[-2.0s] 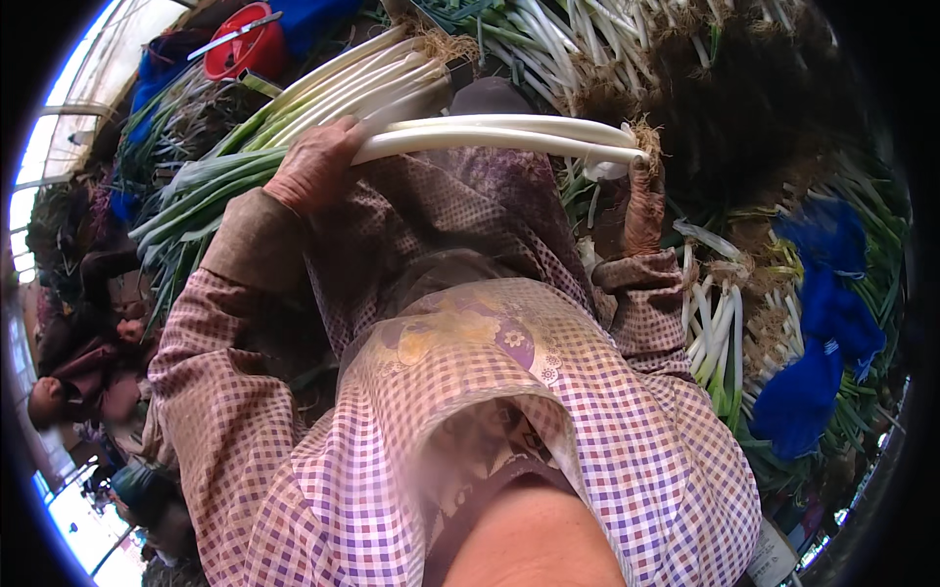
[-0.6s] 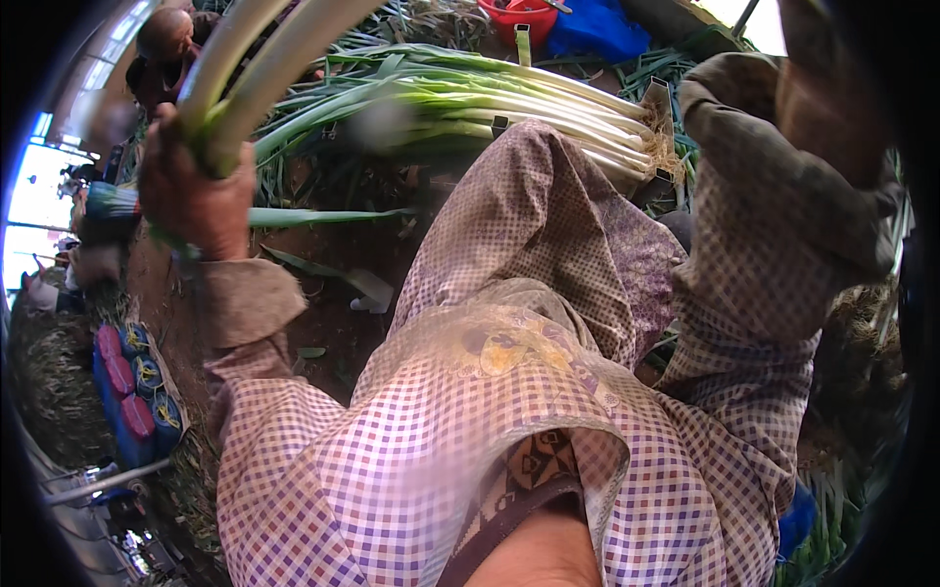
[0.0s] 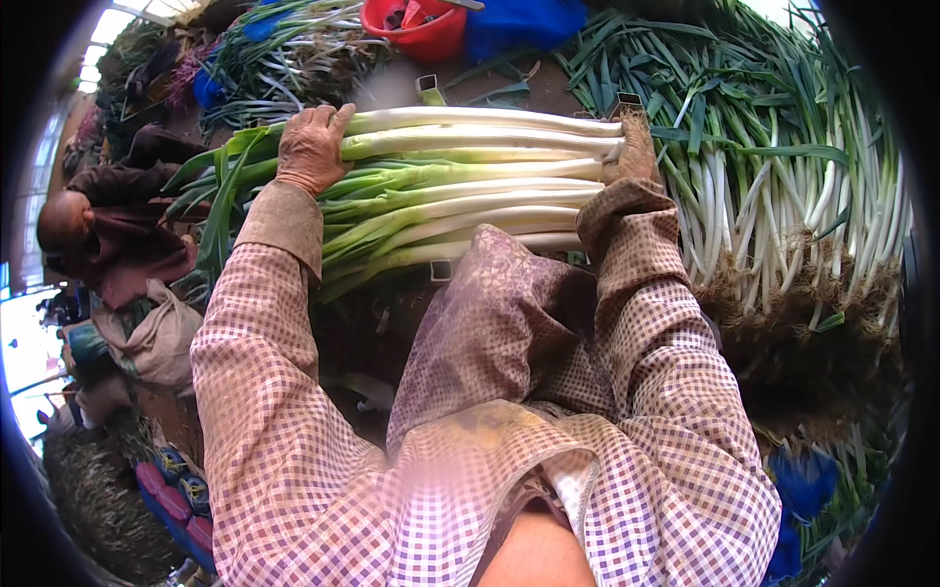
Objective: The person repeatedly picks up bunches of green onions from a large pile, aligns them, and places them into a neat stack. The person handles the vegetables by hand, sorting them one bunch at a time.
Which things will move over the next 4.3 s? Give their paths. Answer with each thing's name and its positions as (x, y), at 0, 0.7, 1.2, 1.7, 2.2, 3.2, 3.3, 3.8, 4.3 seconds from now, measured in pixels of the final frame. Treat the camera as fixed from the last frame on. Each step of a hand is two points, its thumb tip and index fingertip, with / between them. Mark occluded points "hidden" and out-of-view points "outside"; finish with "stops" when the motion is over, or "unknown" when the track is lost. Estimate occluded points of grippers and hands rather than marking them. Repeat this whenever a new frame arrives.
pair of green onions: (404, 132) (461, 136) (426, 151) (388, 149) (440, 137) (435, 144) (436, 145) (435, 146) (450, 135)
pair of green onions: hidden hidden hidden hidden hidden (710, 175) (711, 175) (702, 151) (712, 170)
left hand: (344, 161)/(352, 112) (395, 178)/(395, 131) (385, 177)/(382, 124) (189, 244)/(182, 196) (337, 140)/(344, 102) (387, 133)/(374, 130) (380, 133)/(369, 129) (384, 134)/(370, 134) (401, 127)/(390, 123)
right hand: (623, 117)/(614, 120) (588, 132)/(615, 115) (573, 120)/(574, 113) (569, 120)/(570, 115) (558, 129)/(560, 137) (703, 246)/(715, 249) (714, 237)/(723, 238) (712, 201)/(722, 202) (724, 243)/(717, 244)

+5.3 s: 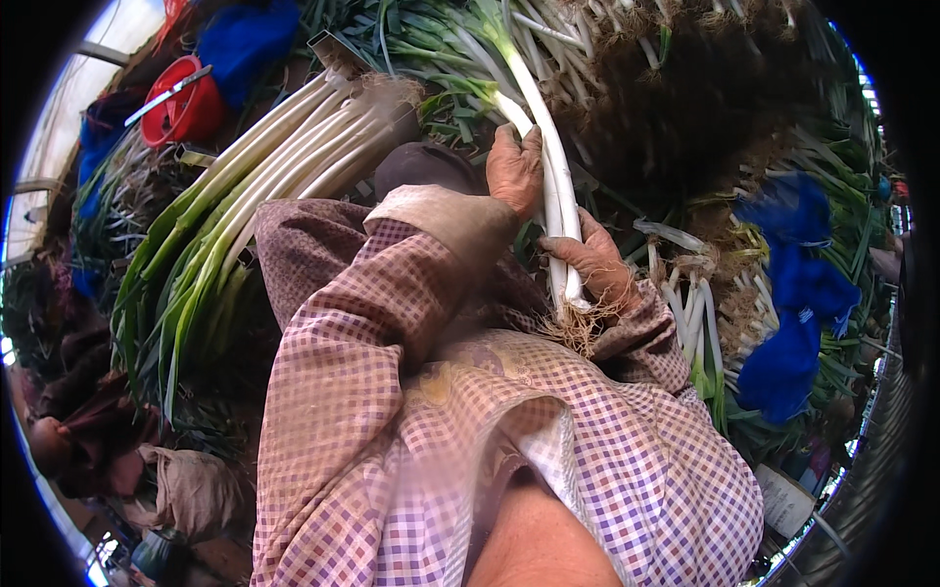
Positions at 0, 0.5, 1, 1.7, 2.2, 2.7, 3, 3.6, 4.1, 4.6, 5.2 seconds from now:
pair of green onions: (526, 110) (539, 130) (527, 161) (616, 181) (580, 165) (586, 173) (589, 189) (590, 192) (513, 25) (221, 192) (248, 192)
left hand: (532, 128)/(522, 132) (504, 137)/(510, 144) (519, 150)/(517, 172) (514, 133)/(498, 132) (566, 172)/(569, 169) (547, 170)/(547, 156) (531, 116)/(529, 115) (583, 188)/(608, 149) outside (203, 236)/(188, 212) (234, 229)/(227, 206)
right hand: (545, 242)/(545, 216) (568, 240)/(557, 218) (540, 274)/(537, 238) (657, 304)/(634, 278) (635, 304)/(595, 282) (644, 288)/(618, 259) (641, 285)/(617, 262) (658, 379)/(637, 315) (691, 252)/(640, 187) (338, 80)/(345, 85) (311, 139)/(314, 122)

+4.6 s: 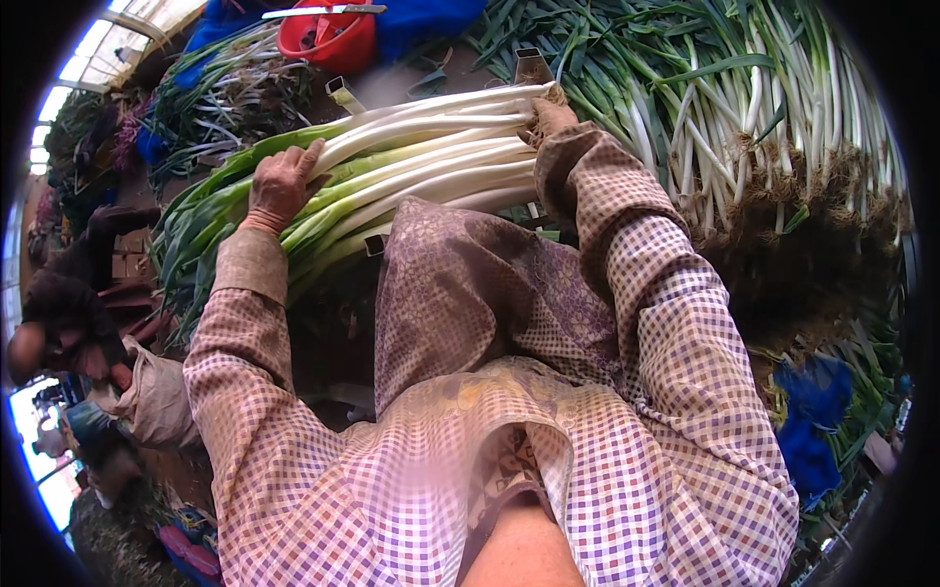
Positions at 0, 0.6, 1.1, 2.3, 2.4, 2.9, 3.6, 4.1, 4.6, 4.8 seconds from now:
pair of green onions: (360, 139) (385, 154) (405, 149) (401, 151) (401, 151) (401, 151) hidden hidden hidden hidden
pair of green onions: hidden (630, 106) (630, 106) (627, 136) (626, 135) (640, 149) (696, 251) (673, 269) (692, 289) (687, 244)
left hand: (325, 175)/(323, 143) (357, 184)/(360, 157) (420, 189)/(419, 151) (401, 194)/(409, 153) (401, 194)/(409, 153) (436, 166)/(434, 142) (661, 200)/(649, 200) (650, 385)/(646, 363) (694, 226)/(701, 246) (703, 180)/(708, 195)
right hand: (526, 100)/(526, 107) (475, 141)/(480, 124) (615, 127)/(616, 124) (637, 192)/(649, 187) (625, 189)/(634, 186) (653, 215)/(634, 221) (697, 349)/(670, 338) (683, 329)/(669, 325) (664, 410)/(636, 381) (695, 367)/(661, 353)

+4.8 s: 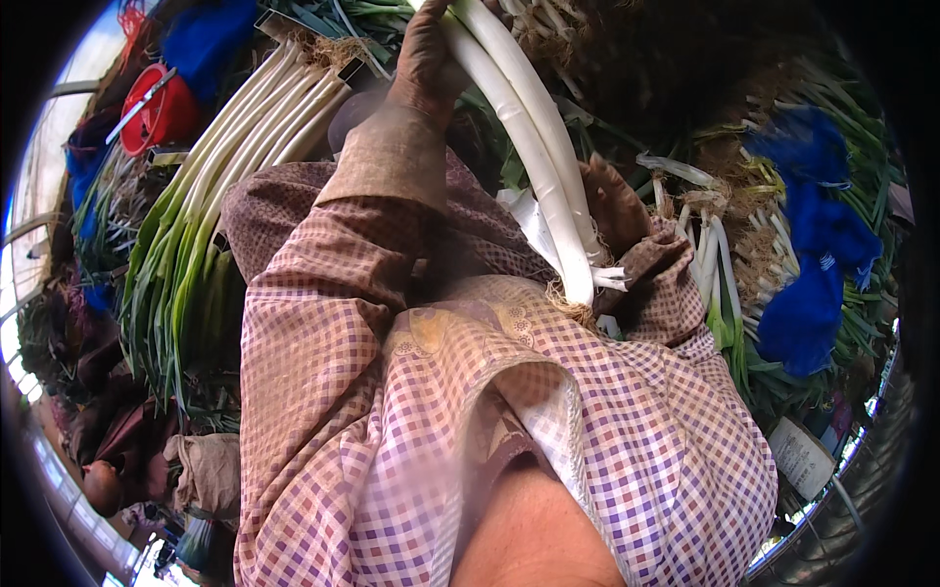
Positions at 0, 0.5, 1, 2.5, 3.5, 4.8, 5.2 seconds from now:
pair of green onions: (485, 51) (357, 6) (183, 71) (250, 181) (261, 159) (262, 173) (262, 173)
slender green onion: hidden hidden hidden hidden outside (407, 58) (423, 63)
right hand: (582, 164)/(539, 172) (595, 205)/(558, 221) (349, 72)/(340, 18) (347, 97)/(329, 78) (295, 96)/(297, 79) (459, 81)/(463, 75) (489, 60)/(504, 56)

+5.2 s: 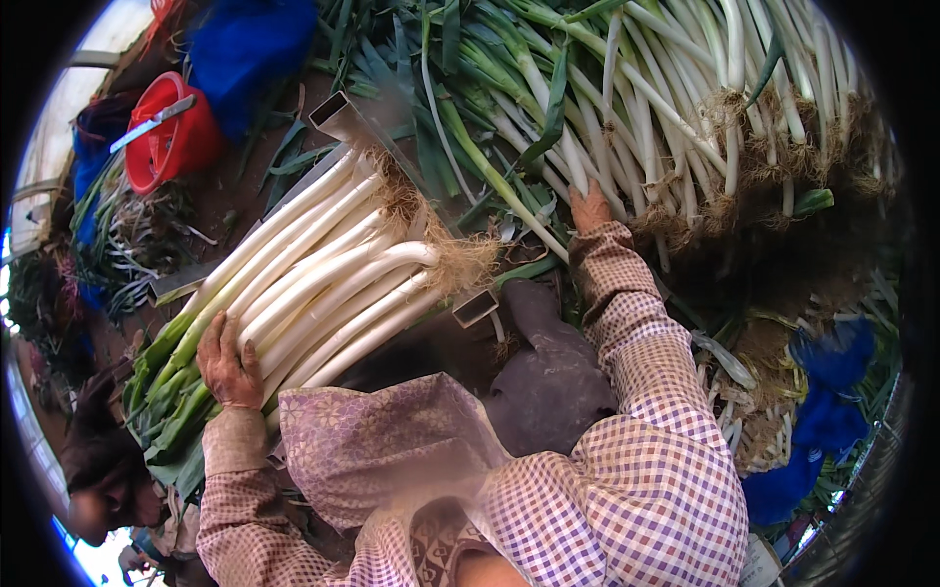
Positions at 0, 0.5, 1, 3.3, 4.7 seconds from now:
slender green onion: (485, 164) (485, 164) hidden hidden (544, 148)
thick green onion: (540, 100) (536, 235) (420, 509) (282, 393) (311, 387)
left hand: (248, 341)/(230, 316) (249, 315)/(232, 287) (291, 356)/(287, 387) (255, 379)/(245, 378) (259, 350)/(240, 333)
right hand: (567, 190)/(585, 183) (621, 401)/(587, 361) outside/(587, 519) (371, 272)/(383, 253) (693, 337)/(682, 312)

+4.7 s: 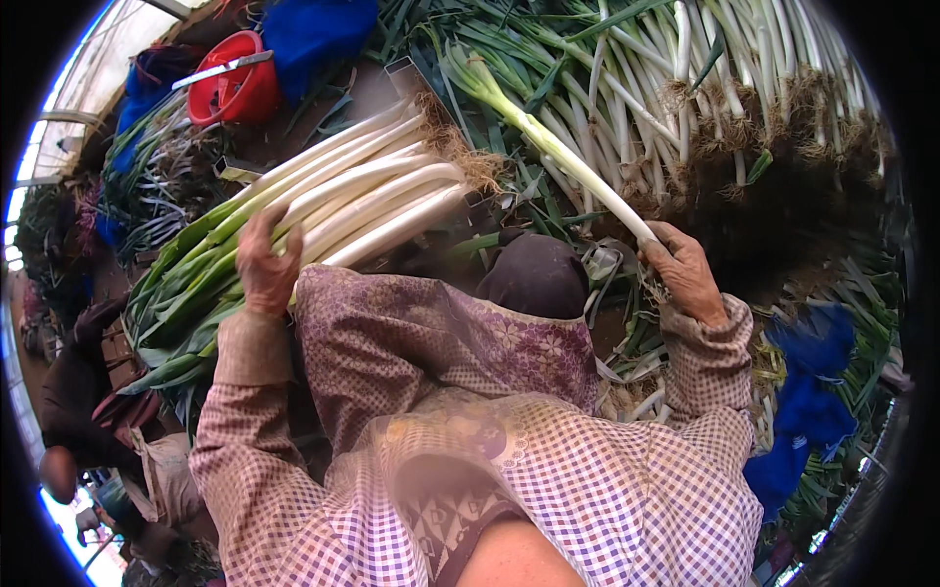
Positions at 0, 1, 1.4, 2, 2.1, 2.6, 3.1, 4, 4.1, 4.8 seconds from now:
slender green onion: (536, 135) (289, 219) (287, 235) (287, 235) (287, 235) hidden hidden hidden hidden hidden
large leafy green onion: hidden hidden (530, 106) (530, 106) (546, 107) (558, 62) (616, 271) (572, 347) (576, 354) (424, 268)
left hand: (293, 232)/(282, 214) (219, 272)/(204, 248) (210, 269)/(201, 255) (318, 238)/(318, 195) (321, 238)/(320, 194) (387, 153)/(383, 147) (568, 124)/(566, 135) (507, 161)/(580, 189) (523, 164)/(576, 201) (150, 178)/(231, 167)
right hand: (644, 240)/(635, 230) (387, 147)/(378, 132) (438, 125)/(430, 116) (587, 193)/(599, 188) (576, 202)/(588, 196) (619, 231)/(605, 218) (598, 405)/(592, 372) (582, 312)/(587, 309) (587, 313)/(594, 309) (628, 320)/(624, 297)

